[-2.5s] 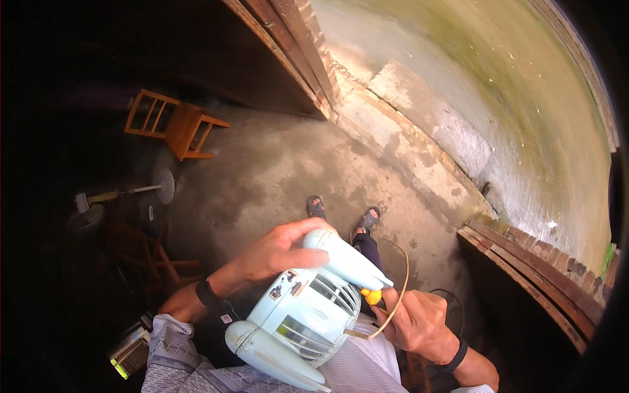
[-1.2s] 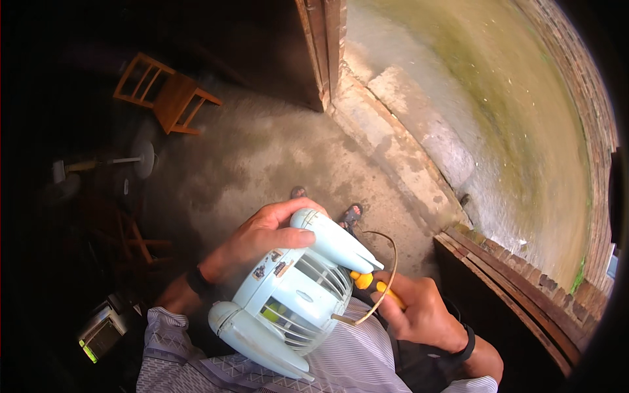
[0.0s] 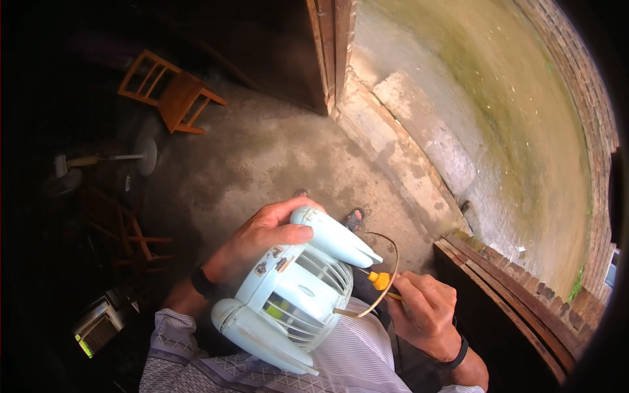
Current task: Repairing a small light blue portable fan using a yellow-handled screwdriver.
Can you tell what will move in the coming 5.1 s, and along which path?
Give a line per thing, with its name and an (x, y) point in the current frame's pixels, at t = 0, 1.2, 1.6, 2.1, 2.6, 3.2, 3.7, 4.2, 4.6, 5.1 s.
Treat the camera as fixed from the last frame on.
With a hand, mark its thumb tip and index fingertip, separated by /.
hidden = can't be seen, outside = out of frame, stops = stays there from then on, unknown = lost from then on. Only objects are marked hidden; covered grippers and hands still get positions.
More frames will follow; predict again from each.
light blue portable fan: (295, 291) (289, 304) (282, 303) (275, 304) (263, 320) (269, 306) (289, 270) (307, 257) (315, 259) (308, 282)
yellow-handled screwdriver: (381, 281) (377, 268) (374, 270) (369, 268) (360, 299) (360, 270) (366, 211) (373, 202) (374, 189) (352, 197)
left hand: (313, 229)/(327, 219) (312, 248)/(329, 231) (303, 248)/(324, 232) (295, 243)/(316, 231) (279, 281)/(304, 248) (280, 256)/(306, 232) (281, 214)/(319, 193) (291, 222)/(316, 202) (297, 235)/(316, 214) (260, 239)/(306, 213)
right hand: (393, 293)/(396, 275) (342, 281)/(348, 262) (337, 281)/(346, 262) (333, 279)/(342, 262) (320, 306)/(324, 278) (323, 280)/(330, 266) (349, 220)/(353, 238) (359, 209)/(357, 221) (368, 214)/(363, 220) (357, 238)/(353, 236)

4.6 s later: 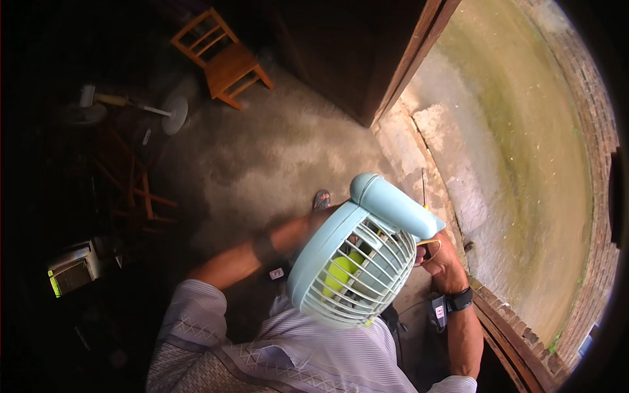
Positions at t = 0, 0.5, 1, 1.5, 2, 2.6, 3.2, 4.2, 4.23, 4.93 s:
light blue portable fan: (356, 257) (352, 278) (342, 271) hidden hidden hidden (373, 252) (354, 239) (352, 242) (358, 294)
yellow-handled screwdriver: (425, 204) (402, 207) (398, 245) (450, 259) (399, 312) (381, 303) (424, 315) (415, 237) (417, 239) (408, 350)
left hand: (347, 230)/(365, 215) (341, 223)/(374, 210) (363, 203)/(383, 218) unknown
right hand: (414, 226)/(408, 230) (398, 246)/(394, 243) (390, 251)/(379, 256) (435, 264)/(434, 256) (400, 322)/(408, 297) (393, 315)/(390, 288) (426, 320)/(430, 294) (435, 249)/(422, 232) (437, 250)/(423, 233) (412, 364)/(400, 345)

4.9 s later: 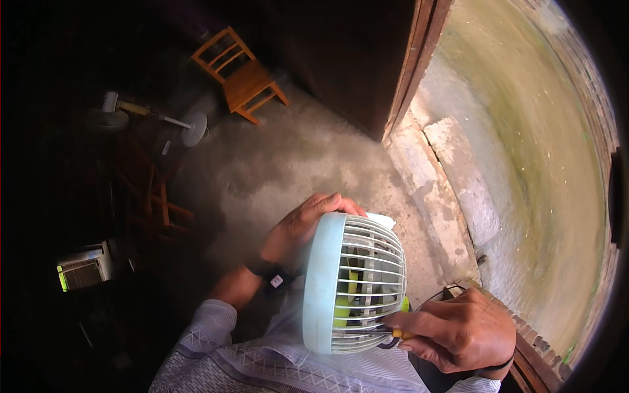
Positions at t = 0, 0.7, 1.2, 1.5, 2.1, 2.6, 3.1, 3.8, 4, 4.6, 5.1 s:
light blue portable fan: (354, 283) (358, 285) (352, 280) (351, 278) (342, 279) (353, 280) (346, 280) (349, 287) (357, 288) (364, 287) (357, 307)
yellow-handled screwdriver: (397, 333) (408, 330) (396, 318) (402, 311) (384, 330) (400, 324) (384, 328) (390, 336) (400, 337) (409, 336) (389, 366)
left hand: (333, 188)/(360, 218) (355, 221)/(362, 223) (373, 218)/(368, 228) (373, 219)/(368, 228) (377, 224)/(371, 234) (380, 220)/(369, 237) (372, 221)/(368, 237) (374, 231)/(369, 243) (385, 233)/(375, 246) (390, 232)/(379, 244) (398, 217)/(387, 252)
right hand: (402, 349)/(389, 326) (405, 342)/(404, 319) (399, 336)/(399, 309) (395, 338)/(390, 303) (393, 346)/(409, 323) (421, 324)/(422, 332) (388, 350)/(401, 315) (393, 355)/(405, 318) (417, 345)/(417, 347) (426, 337)/(430, 324) (399, 386)/(407, 363)

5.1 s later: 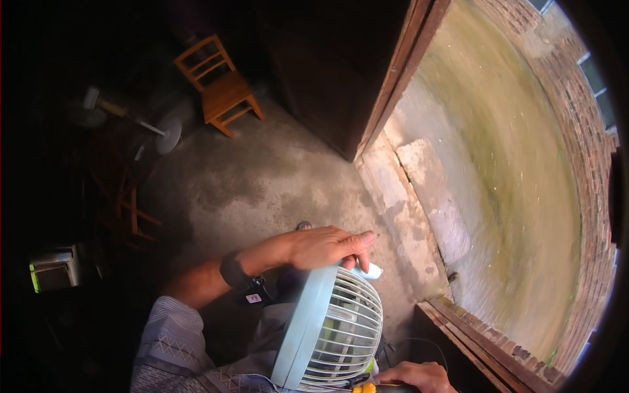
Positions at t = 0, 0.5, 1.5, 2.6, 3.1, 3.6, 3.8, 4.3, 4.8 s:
light blue portable fan: (329, 329) (340, 319) (335, 279) (331, 276) (334, 273) (337, 271) (336, 269) (334, 266) (352, 265)
yellow-handled screwdriver: (366, 388) (383, 381) (390, 311) (388, 305) (391, 301) (395, 299) (401, 299) (412, 304) (413, 228)
left hand: (372, 240)/(360, 274) (320, 284)/(366, 260) (327, 224)/(356, 233) (334, 223)/(355, 225) (332, 227)/(348, 221) (331, 223)/(355, 220) (336, 223)/(352, 217) (317, 206)/(337, 218) (367, 210)/(379, 229)
right hand: outside/(385, 384) (403, 381)/(392, 386) (394, 334)/(397, 315) (411, 316)/(398, 320) (395, 319)/(414, 297) (399, 315)/(417, 303) (403, 316)/(423, 303) (402, 317)/(414, 303) (396, 243)/(410, 257)

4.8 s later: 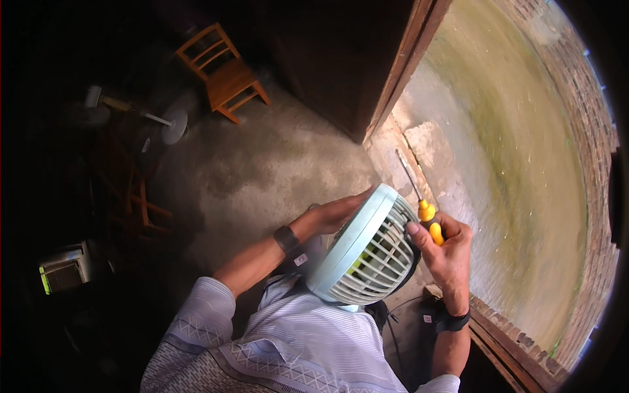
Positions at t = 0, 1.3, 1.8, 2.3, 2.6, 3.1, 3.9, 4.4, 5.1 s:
light blue portable fan: (366, 247) (346, 301) (346, 297) (337, 293) (342, 299) (327, 294) (341, 267) (358, 266) (362, 263)
yellow-handled screwdriver: (426, 210) (404, 276) (394, 275) (430, 299) (421, 330) (414, 328) (383, 287) (391, 286) (395, 276)
left hand: (380, 192)/(391, 210) (321, 301)/(370, 250) (313, 296)/(359, 250) (294, 284)/(341, 245) (311, 286)/(346, 260) (301, 258)/(323, 249) (318, 220)/(326, 224) (333, 220)/(342, 226) (341, 220)/(346, 225)
right hand: (409, 225)/(422, 239) (381, 286)/(389, 270) (375, 287)/(380, 270) (402, 318)/(420, 280) (417, 346)/(428, 316) (408, 342)/(426, 312) (364, 298)/(381, 277) (380, 295)/(392, 274) (386, 286)/(397, 265)

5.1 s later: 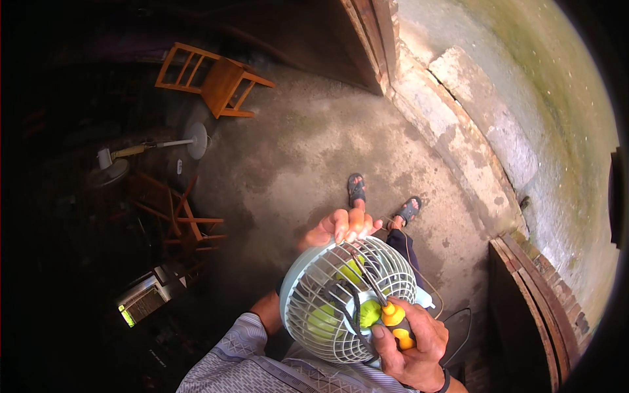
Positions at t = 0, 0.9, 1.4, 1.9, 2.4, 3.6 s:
light blue portable fan: (349, 299) (345, 291) (340, 302) (333, 325) (335, 317) (329, 305)
yellow-handled screwdriver: (392, 313) (379, 304) (447, 307) (428, 308) (416, 312) (360, 296)
left hand: (324, 239)/(333, 243) (317, 234)/(328, 234) (301, 249)/(316, 249) (267, 305)/(297, 285) (280, 353)/(319, 270) (274, 294)/(296, 253)
right hand: (381, 326)/(394, 301) (368, 318)/(381, 291) (426, 320)/(426, 318) (413, 321)/(405, 314) (390, 317)/(400, 306) (352, 307)/(368, 292)

